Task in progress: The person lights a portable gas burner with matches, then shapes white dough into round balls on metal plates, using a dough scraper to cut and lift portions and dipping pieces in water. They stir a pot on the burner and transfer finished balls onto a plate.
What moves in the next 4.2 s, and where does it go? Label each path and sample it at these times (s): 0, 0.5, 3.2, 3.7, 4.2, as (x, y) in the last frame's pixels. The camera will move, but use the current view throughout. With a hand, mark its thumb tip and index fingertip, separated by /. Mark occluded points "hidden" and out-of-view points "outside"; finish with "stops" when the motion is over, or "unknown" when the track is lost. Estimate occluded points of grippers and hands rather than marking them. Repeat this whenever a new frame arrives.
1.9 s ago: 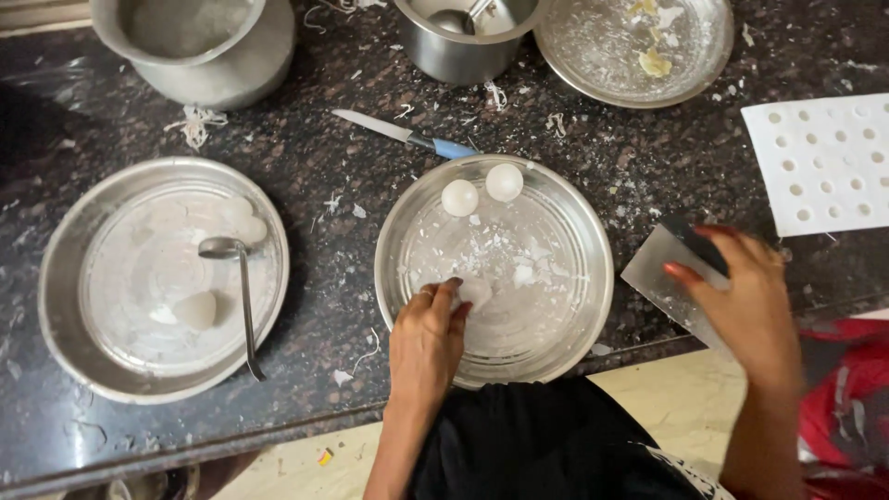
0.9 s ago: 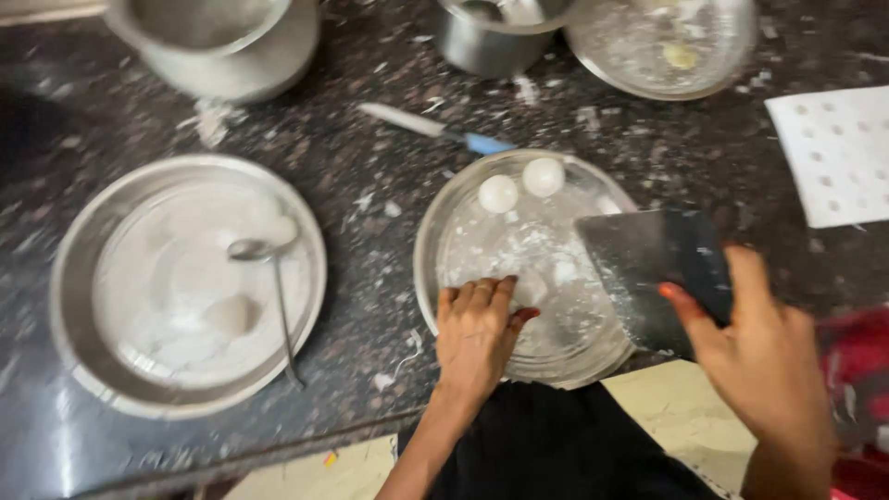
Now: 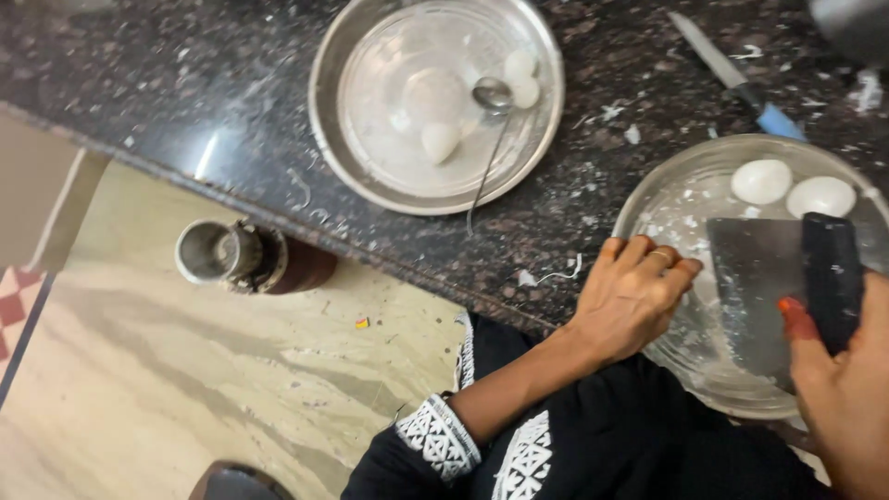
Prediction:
metal dough scraper with dark handle: (785, 294) (789, 279) hidden hidden (763, 379)
left hand: (677, 287)/(695, 263) (666, 286)/(694, 261) (653, 302)/(678, 273) (610, 372)/(628, 350) outside
right hand: (785, 312)/(815, 300) (773, 308)/(793, 315) unknown

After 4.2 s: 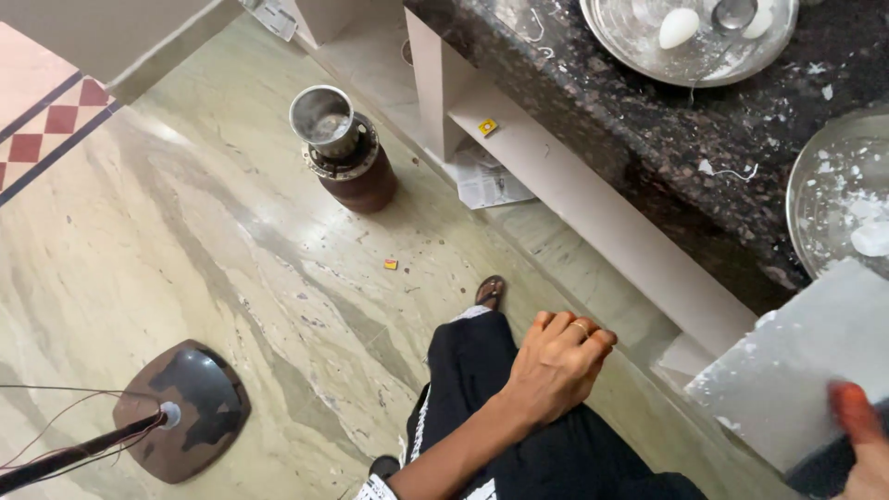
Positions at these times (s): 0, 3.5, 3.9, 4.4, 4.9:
metal dough scraper with dark handle: (806, 378) hidden outside outside outside
left hand: (605, 354)/(614, 341) (832, 238)/(858, 221) (870, 231)/outside (876, 244)/(874, 206) (849, 226)/(879, 219)

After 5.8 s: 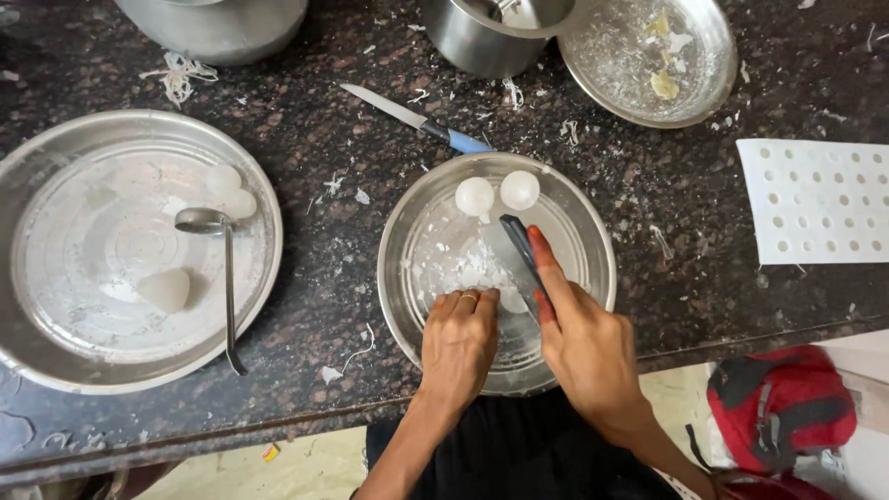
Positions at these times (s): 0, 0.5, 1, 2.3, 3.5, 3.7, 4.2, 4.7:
metal dough scraper with dark handle: (520, 264) (600, 250) (588, 260) (721, 213) (669, 216) stops
white dough lump with scraps: (508, 300) (512, 299) (515, 300) hidden (480, 279) (454, 272) (442, 302) (454, 298)
left hand: (484, 315)/(491, 292) (498, 305)/(497, 282) (495, 306)/(497, 293) (484, 287)/(486, 268) (487, 302)/(486, 255) (468, 298)/(463, 253) (436, 272)/(450, 267) (445, 282)/(465, 265)
right hand: (545, 302)/(545, 238) (614, 271)/(662, 184) (602, 279)/(650, 194) (728, 225)/(799, 177) (503, 302)/(542, 242) (502, 285)/(525, 221) (477, 291)/(476, 267) (514, 228)/(522, 249)

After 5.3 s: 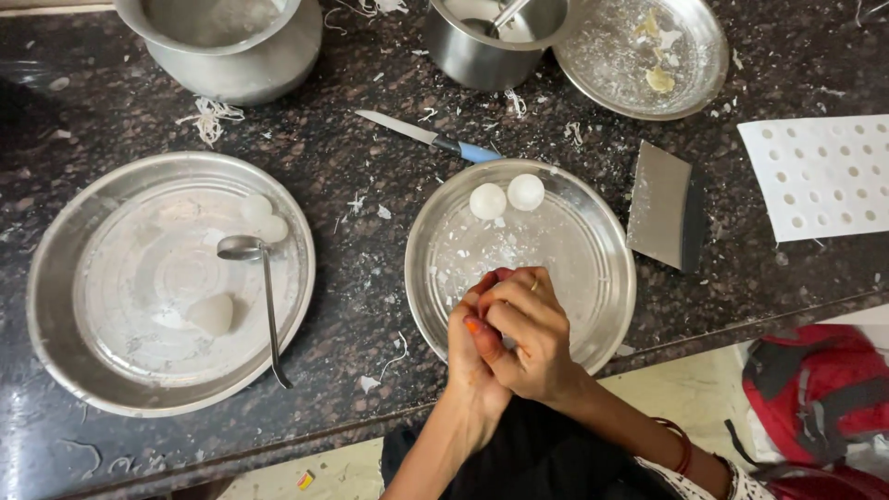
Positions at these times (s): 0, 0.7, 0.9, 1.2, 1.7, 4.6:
white dough lump with scraps: (468, 316) (470, 322) (473, 333) (463, 351) (490, 480) hidden
left hand: (479, 291)/(498, 282) (453, 296)/(466, 282) (452, 305)/(464, 291) (441, 327)/(452, 317) (438, 480)/(460, 477) outside
right hand: (473, 316)/(487, 319) (536, 325)/(500, 296) (521, 316)/(498, 281) (536, 344)/(513, 327) (500, 422)/(467, 425) outside

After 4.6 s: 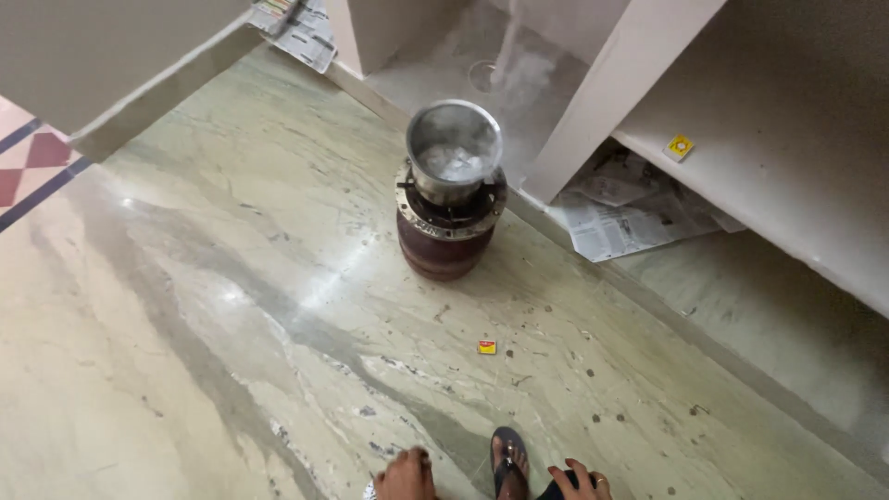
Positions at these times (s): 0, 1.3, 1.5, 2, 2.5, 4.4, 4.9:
left hand: (428, 445)/(426, 436) (439, 383)/(434, 377) (438, 383)/(433, 378) stops
right hand: (564, 484)/(553, 469) (470, 250)/(480, 249) (473, 244)/(485, 244) (475, 245)/(484, 246) (476, 248)/(481, 251) unknown

